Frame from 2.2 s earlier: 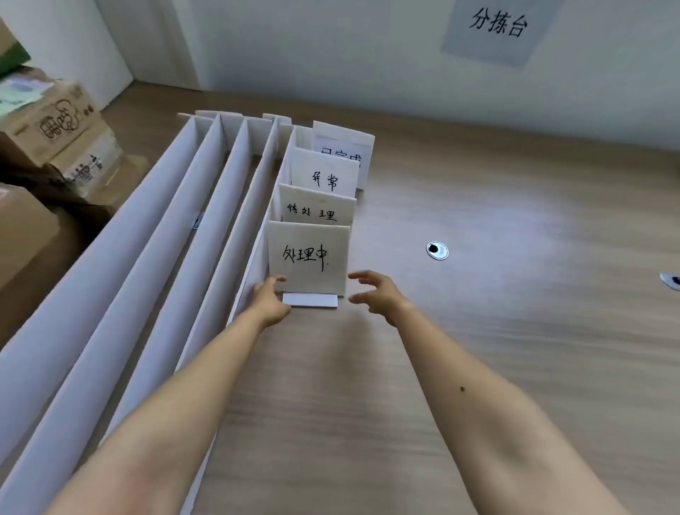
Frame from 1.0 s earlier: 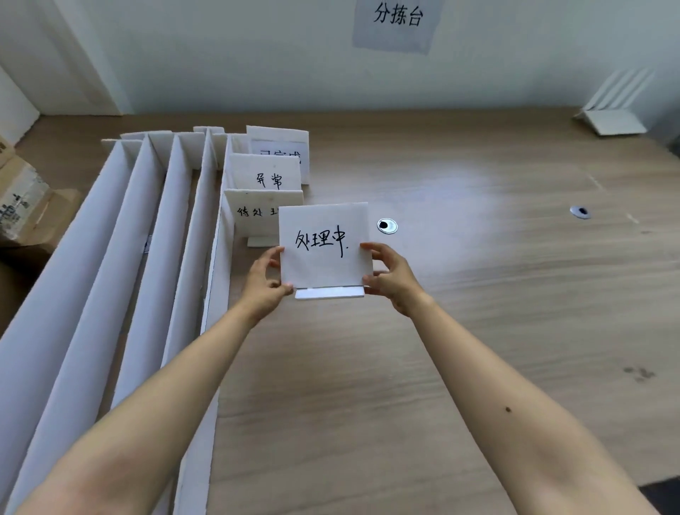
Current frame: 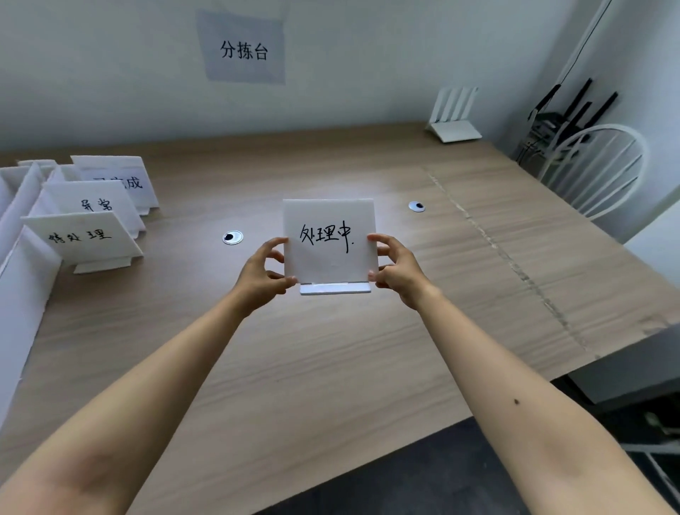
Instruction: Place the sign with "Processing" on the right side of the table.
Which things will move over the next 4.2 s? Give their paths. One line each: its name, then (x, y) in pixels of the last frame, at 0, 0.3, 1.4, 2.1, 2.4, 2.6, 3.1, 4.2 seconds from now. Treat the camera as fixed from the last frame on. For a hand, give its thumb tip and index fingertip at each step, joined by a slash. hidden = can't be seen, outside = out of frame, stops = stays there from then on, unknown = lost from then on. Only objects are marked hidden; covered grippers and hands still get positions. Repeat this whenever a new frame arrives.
white 处理中 (Processing) sign: (330, 242) (393, 235) (480, 173) (504, 157) (494, 159) (487, 158) (471, 147) (460, 136)
left hand: (294, 280)/(289, 241) (356, 269)/(353, 231) (453, 198)/(442, 178) (485, 181)/(475, 165) (475, 180)/(467, 169) (469, 179)/(464, 170) (455, 167)/(452, 161) (441, 154)/(439, 151)
right hand: (374, 277)/(366, 240) (430, 270)/(425, 235) (506, 201)/(500, 178) (522, 178)/(525, 168) (510, 178)/(509, 172) (501, 177)/(499, 172) (485, 162)/(484, 157) (472, 151)/(472, 146)

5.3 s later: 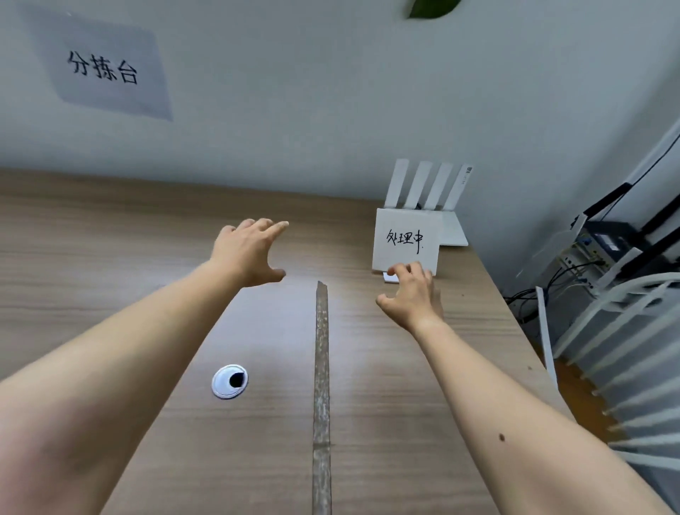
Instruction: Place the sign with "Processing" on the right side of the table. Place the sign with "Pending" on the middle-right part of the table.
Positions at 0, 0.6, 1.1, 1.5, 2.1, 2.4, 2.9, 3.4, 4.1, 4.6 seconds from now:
left hand: (287, 270)/(285, 218) outside outside unknown
right hand: (383, 292)/(389, 272) (162, 341)/(192, 278) outside unknown

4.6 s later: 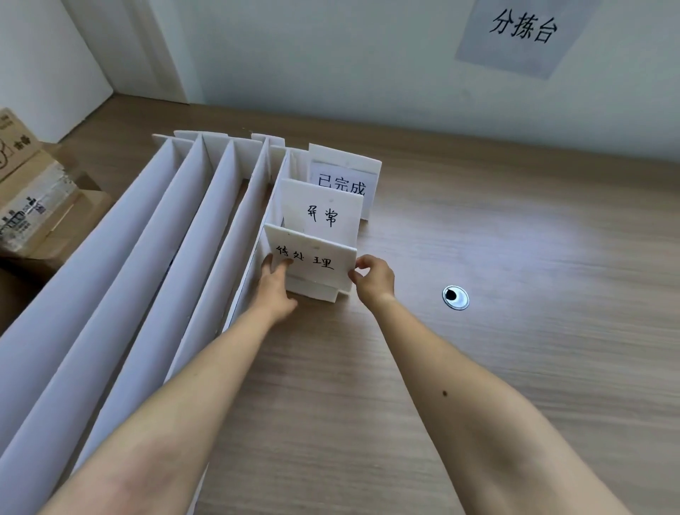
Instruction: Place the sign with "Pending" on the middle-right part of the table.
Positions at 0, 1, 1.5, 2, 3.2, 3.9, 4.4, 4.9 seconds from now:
white 待处理 (Pending) sign: (309, 261) (509, 292) outside outside outside outside outside outside
left hand: (291, 300)/(291, 259) (426, 331)/(431, 297) outside outside outside (658, 244)/(667, 233) (640, 236)/(645, 218) (634, 246)/(649, 231)
right hand: (355, 270)/(352, 268) (574, 332)/(591, 290) outside outside outside outside outside outside

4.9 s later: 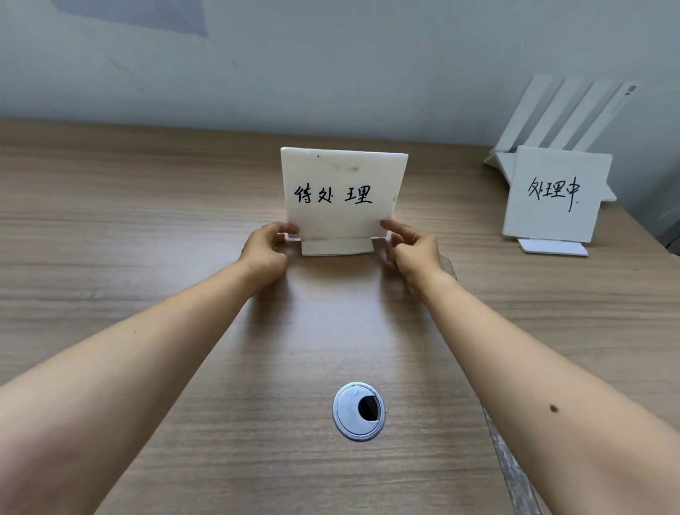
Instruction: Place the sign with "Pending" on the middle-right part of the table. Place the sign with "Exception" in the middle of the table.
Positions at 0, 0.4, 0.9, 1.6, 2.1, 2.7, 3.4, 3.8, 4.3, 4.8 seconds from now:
left hand: (277, 257)/(297, 230) (306, 239)/(289, 227) (314, 242)/(298, 221) (249, 335)/(243, 304) outside unknown
right hand: (394, 263)/(377, 228) (380, 239)/(398, 226) (379, 248)/(384, 226) (363, 316)/(371, 296) outside unknown

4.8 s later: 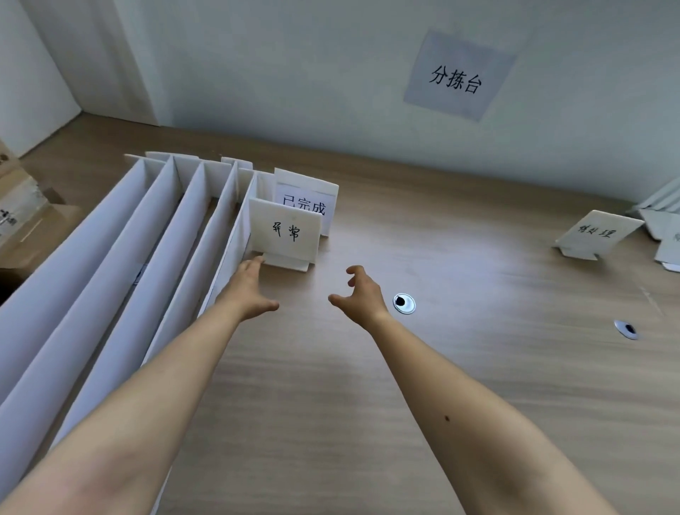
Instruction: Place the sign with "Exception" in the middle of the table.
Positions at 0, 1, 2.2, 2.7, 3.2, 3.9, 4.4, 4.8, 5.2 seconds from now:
white 异常 (Exception) sign: (285, 233) (283, 235) (330, 236) (379, 248) (451, 260) (540, 253) (512, 233) (491, 220) (488, 220)
left hand: (279, 304)/(262, 255) (271, 262)/(267, 245) (294, 263)/(300, 252) (335, 285)/(338, 266) (402, 290)/(404, 272) (490, 269)/(503, 265) (470, 251)/(473, 241) (452, 242)/(456, 231) (450, 243)/(454, 230)
right hand: (331, 296)/(348, 272) (317, 242)/(320, 235) (373, 237)/(371, 234) (426, 279)/(417, 260) (503, 328)/(481, 282) (573, 299)/(563, 270) (538, 267)/(527, 244) (519, 254)/(506, 233) (512, 249)/(501, 232)

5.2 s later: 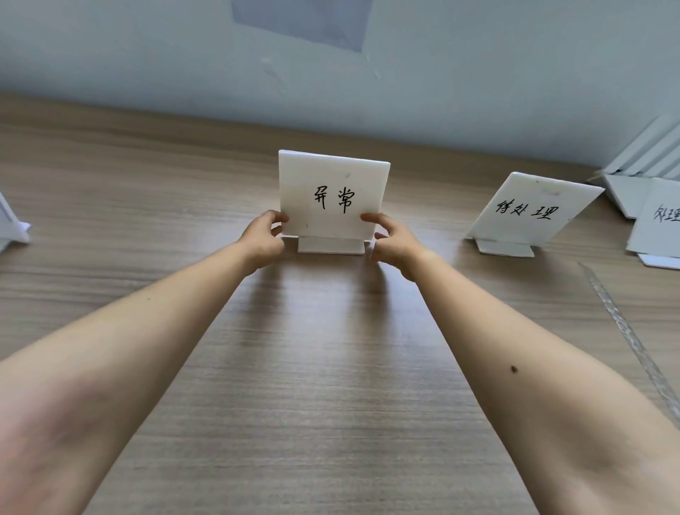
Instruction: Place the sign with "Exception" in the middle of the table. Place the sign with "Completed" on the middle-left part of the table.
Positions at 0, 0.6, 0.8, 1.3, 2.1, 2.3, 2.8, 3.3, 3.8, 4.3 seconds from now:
white 已完成 (Completed) sign: (8, 221) (8, 221) (8, 221) (8, 221) (8, 221) (8, 221) outside (38, 187) (110, 184) (95, 182)
left hand: (270, 242)/(285, 219) (266, 240)/(290, 218) (255, 247)/(270, 233) (89, 329)/(65, 280) outside outside outside outside (33, 223)/(36, 187) (25, 237)/(23, 194)
right hand: (373, 249)/(359, 219) (382, 253)/(363, 218) (378, 271)/(367, 241) (262, 331)/(286, 302) outside outside outside (11, 241)/(21, 204) (103, 237)/(103, 201) (104, 240)/(109, 203)

